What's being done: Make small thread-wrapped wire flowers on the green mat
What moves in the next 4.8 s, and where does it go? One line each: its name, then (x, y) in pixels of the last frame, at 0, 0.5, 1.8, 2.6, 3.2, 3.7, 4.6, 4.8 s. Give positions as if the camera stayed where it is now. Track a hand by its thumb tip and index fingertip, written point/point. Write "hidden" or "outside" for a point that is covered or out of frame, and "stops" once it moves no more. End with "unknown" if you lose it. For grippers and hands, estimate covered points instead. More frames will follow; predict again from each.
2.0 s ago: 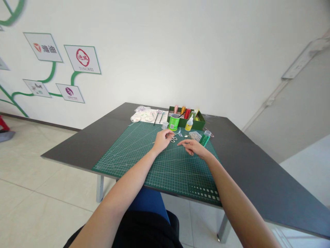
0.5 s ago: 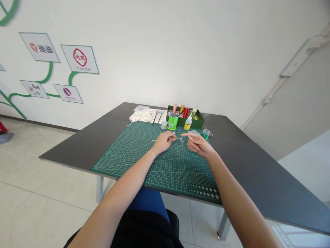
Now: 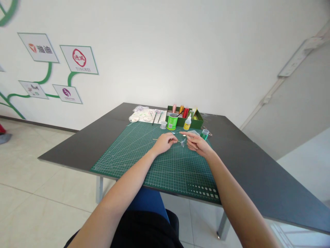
pale blue thread-wrapped wire flower: (182, 143) (181, 139) (176, 131) (179, 133) (176, 130) (180, 134) (176, 131) (175, 130)
left hand: (177, 142)/(178, 143) (176, 138)/(177, 140) (172, 133)/(172, 132) (174, 136)/(174, 135) (171, 134)/(172, 133) (177, 137)/(177, 136) (173, 134)/(172, 132) (172, 133)/(172, 132)
right hand: (186, 138)/(180, 134) (184, 140)/(178, 138) (186, 137)/(181, 135) (176, 142)/(172, 137) (182, 138)/(179, 138) (174, 145)/(172, 133) (182, 138)/(178, 138) (184, 136)/(181, 136)

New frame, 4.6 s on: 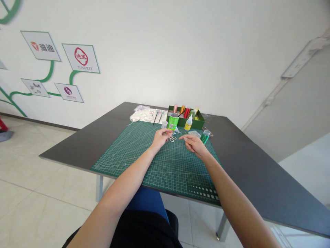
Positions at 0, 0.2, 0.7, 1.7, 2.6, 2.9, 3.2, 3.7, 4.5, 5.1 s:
pale blue thread-wrapped wire flower: (177, 131) (176, 130) (173, 128) (180, 142) (185, 149) (186, 144) (185, 140) (183, 136) stops
left hand: (173, 134)/(173, 133) (173, 133)/(172, 132) (171, 132)/(171, 130) (174, 142)/(176, 142) (181, 149)/(181, 148) (181, 145)/(181, 144) (181, 142)/(180, 141) (179, 139)/(178, 137) stops

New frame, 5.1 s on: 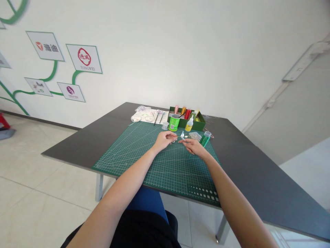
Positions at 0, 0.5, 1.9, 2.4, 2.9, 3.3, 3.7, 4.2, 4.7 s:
pale blue thread-wrapped wire flower: (182, 136) (182, 136) (180, 134) (177, 133) (177, 135) (179, 140) (181, 147) (183, 149) (184, 150)
left hand: (179, 138)/(177, 138) (179, 138)/(177, 138) (175, 137)/(175, 136) (172, 137)/(173, 136) (172, 137)/(174, 136) (174, 141)/(176, 141) (176, 146)/(178, 146) (177, 148)/(179, 148) (179, 149)/(180, 148)
right hand: (182, 143)/(178, 143) (182, 143)/(178, 143) (180, 147)/(176, 147) (179, 150)/(173, 149) (180, 151)/(173, 151) (182, 147)/(176, 146) (185, 143)/(178, 140) stops

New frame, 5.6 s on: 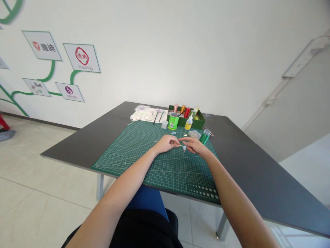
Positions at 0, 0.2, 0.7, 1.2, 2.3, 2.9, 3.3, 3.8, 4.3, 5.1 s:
pale blue thread-wrapped wire flower: (184, 147) (184, 148) (185, 145) (185, 142) (184, 140) (185, 144) (185, 144) (185, 143) (185, 141) (185, 144)

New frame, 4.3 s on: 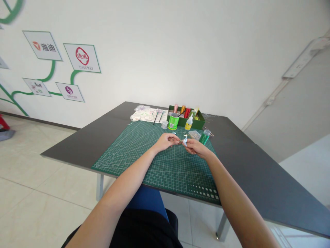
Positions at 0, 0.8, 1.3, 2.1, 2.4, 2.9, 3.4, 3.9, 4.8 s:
pale blue thread-wrapped wire flower: (185, 141) (186, 144) (180, 131) (181, 131) (184, 134) (183, 133) (177, 128) (174, 128) (182, 146)
left hand: (180, 143)/(180, 142) (181, 144)/(180, 144) (177, 135)/(176, 133) (178, 136)/(177, 134) (180, 138)/(180, 137) (179, 137)/(179, 136) (175, 133)/(174, 132) (172, 132)/(171, 131) (177, 144)/(178, 146)
right hand: (183, 147)/(180, 144) (182, 145)/(179, 142) (183, 143)/(180, 144) (181, 139)/(182, 129) (173, 146)/(173, 131) (172, 145)/(171, 135) (178, 140)/(173, 142) (178, 141)/(173, 142) (184, 137)/(178, 138)

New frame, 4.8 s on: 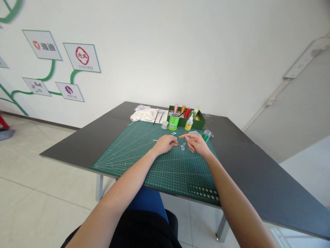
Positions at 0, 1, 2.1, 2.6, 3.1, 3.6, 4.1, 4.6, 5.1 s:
pale blue thread-wrapped wire flower: (183, 146) (187, 141) (186, 142) (186, 142) (186, 146) (184, 137) (180, 132) (177, 128) (177, 128)
left hand: (177, 145)/(178, 146) (182, 143)/(181, 143) (182, 144)/(180, 143) (180, 143)/(179, 142) (181, 146)/(180, 146) (180, 140)/(178, 139) (177, 136)/(176, 134) (174, 133)/(174, 131) (174, 133)/(174, 132)
right hand: (185, 137)/(179, 138) (185, 138)/(181, 138) (183, 143)/(179, 142) (182, 143)/(179, 143) (181, 144)/(178, 145) (180, 143)/(176, 143) (179, 144)/(173, 143) stops

